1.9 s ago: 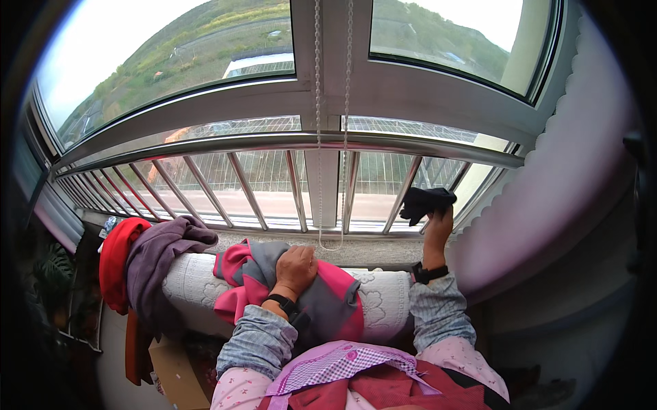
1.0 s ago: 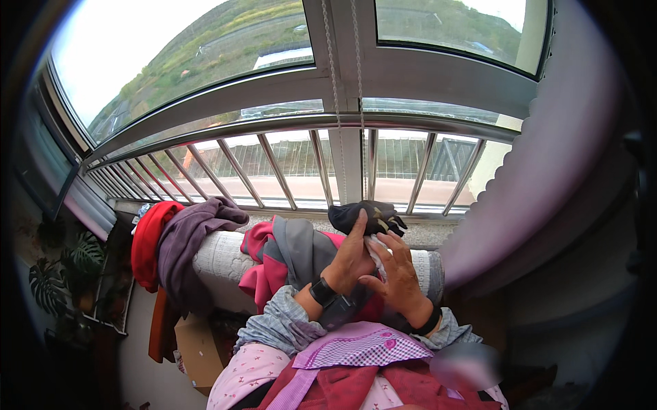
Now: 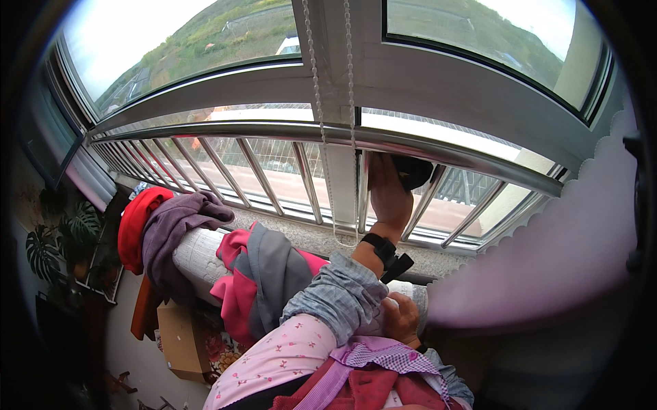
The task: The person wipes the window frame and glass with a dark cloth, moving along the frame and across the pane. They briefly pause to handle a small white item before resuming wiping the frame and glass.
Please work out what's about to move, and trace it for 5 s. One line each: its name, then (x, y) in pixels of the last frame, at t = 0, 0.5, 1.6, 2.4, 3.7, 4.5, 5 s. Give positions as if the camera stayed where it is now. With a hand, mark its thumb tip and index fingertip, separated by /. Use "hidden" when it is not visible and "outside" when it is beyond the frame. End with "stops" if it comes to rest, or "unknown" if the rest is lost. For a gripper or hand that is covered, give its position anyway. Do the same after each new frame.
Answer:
dark cloth: (413, 170) (398, 126) (397, 126) (403, 130) (398, 124) (345, 279) (329, 278)
left hand: (396, 181)/(383, 148) (415, 153)/(398, 129) (415, 148)/(404, 134) (412, 157)/(411, 142) (407, 158)/(404, 145) (329, 258)/(354, 270) (327, 275)/(344, 274)
right hand: (383, 307)/(382, 300) (382, 307)/(381, 299) (383, 308)/(382, 301) (383, 306)/(382, 300) (385, 303)/(383, 298) (360, 290)/(364, 275) (328, 301)/(335, 269)

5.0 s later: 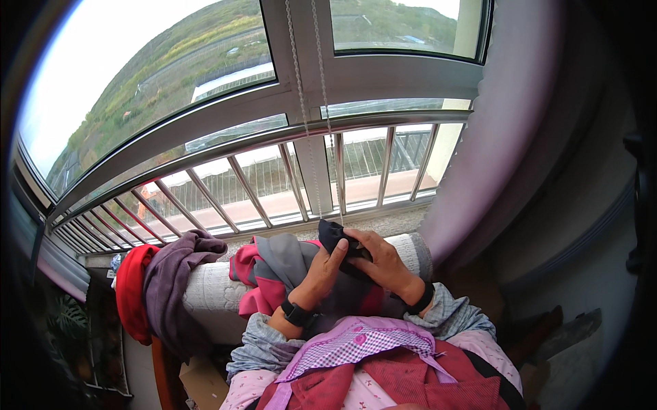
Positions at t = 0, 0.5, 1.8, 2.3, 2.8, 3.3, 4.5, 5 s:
dark cloth: (343, 244) (371, 206) (384, 250) (385, 232) (380, 222) (357, 281) outside outside
small white tissue: hidden (346, 228) (358, 247) (354, 255) (362, 198) (331, 247) hidden hidden
left hand: (341, 242)/(351, 242) (330, 256)/(330, 251) (339, 277)/(340, 270) (337, 277)/(340, 269) (337, 271)/(340, 263) (334, 252)/(347, 246) outside/(150, 409) (304, 330)/(282, 302)
right hand: (351, 263)/(347, 229) (378, 205)/(373, 193) (379, 253)/(360, 241) (364, 254)/(361, 252) (377, 203)/(372, 196) (344, 261)/(339, 248) (284, 309)/(269, 298) (307, 298)/(294, 290)

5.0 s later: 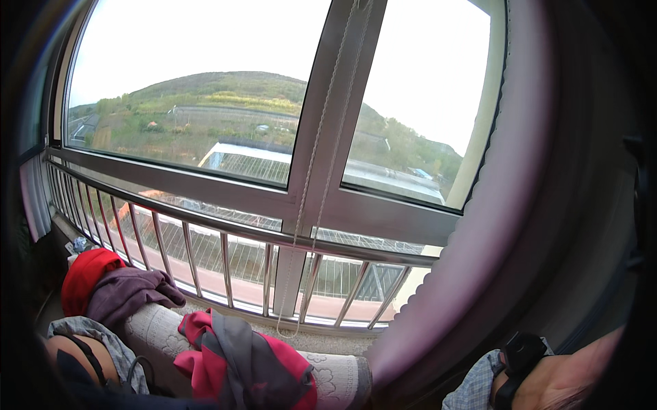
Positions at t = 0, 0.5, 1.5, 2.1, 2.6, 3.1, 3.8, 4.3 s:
dark cloth: (87, 387) (160, 382) hidden hidden (220, 361) (333, 328) (393, 258) (377, 250)
small white tissue: hidden hidden hidden hidden (166, 292) (248, 320) (238, 343) (238, 344)
left hand: (247, 376)/(244, 348) (226, 351)/(224, 317) (226, 330)/(230, 305) (217, 310)/(225, 289) (162, 295)/(175, 291) (254, 326)/(257, 322) (239, 349)/(239, 334) (239, 349)/(240, 335)
right hand: (246, 373)/(237, 363) (246, 366)/(238, 356) (260, 363)/(254, 355) (288, 370)/(277, 360) (392, 364)/(385, 346) (336, 333)/(346, 315) (383, 271)/(397, 264) (368, 263)/(372, 247)

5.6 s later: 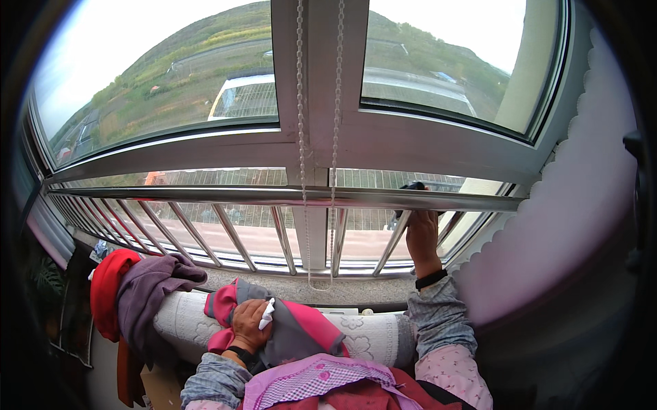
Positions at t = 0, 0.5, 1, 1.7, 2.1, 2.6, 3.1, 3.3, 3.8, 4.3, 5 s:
dark cloth: (412, 192) (495, 241) (504, 215) (478, 191) (464, 189) (457, 193) (483, 191) (491, 192) (485, 191) (447, 236) (452, 190)
right hand: (410, 215)/(409, 198) (505, 249)/(513, 230) (503, 227)/(519, 212) (470, 200)/(481, 189) (460, 205)/(459, 189) (453, 211)/(458, 193) (475, 196)/(489, 187) (475, 197)/(491, 190) (474, 202)/(488, 192) (441, 249)/(455, 235) (443, 192)/(462, 186)

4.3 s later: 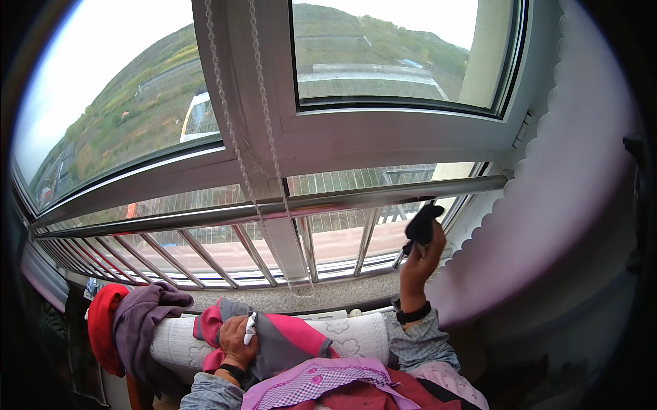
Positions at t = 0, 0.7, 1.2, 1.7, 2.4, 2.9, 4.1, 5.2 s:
dark cloth: (422, 225) (420, 177) (415, 176) (416, 178) (399, 182) (406, 186) (452, 179) (436, 186)
right hand: (418, 240)/(430, 223) (411, 181)/(431, 171) (406, 185)/(425, 172) (407, 188)/(426, 175) (390, 195)/(404, 176) (397, 203)/(412, 186) (446, 189)/(456, 178) (432, 207)/(432, 193)

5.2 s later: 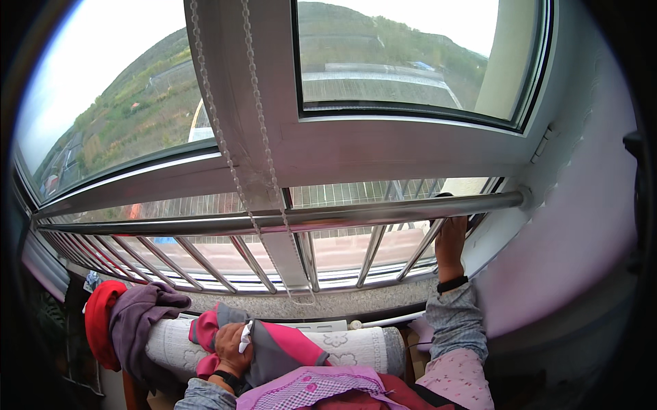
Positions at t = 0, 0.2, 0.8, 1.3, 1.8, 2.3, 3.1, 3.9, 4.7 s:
dark cloth: (447, 198) (446, 248) (349, 250) (363, 195) (324, 196) (331, 192) (359, 252) (370, 319) (362, 320)
small white tissue: (245, 336) (248, 335) (253, 333) (253, 336) (251, 337) (252, 334) (260, 327) (257, 337) (249, 341)
left hand: (248, 339)/(246, 328) (252, 338)/(249, 327) (256, 337)/(252, 325) (257, 341)/(252, 326) (256, 341)/(251, 327) (257, 338)/(252, 325) (263, 331)/(257, 322) (260, 342)/(257, 330) (253, 344)/(250, 331)
right hand: (441, 220)/(442, 205) (451, 250)/(459, 238) (358, 245)/(366, 231) (355, 214)/(372, 199) (316, 212)/(308, 195) (329, 211)/(330, 192) (365, 250)/(365, 237) (372, 329)/(373, 315) (361, 330)/(360, 315)

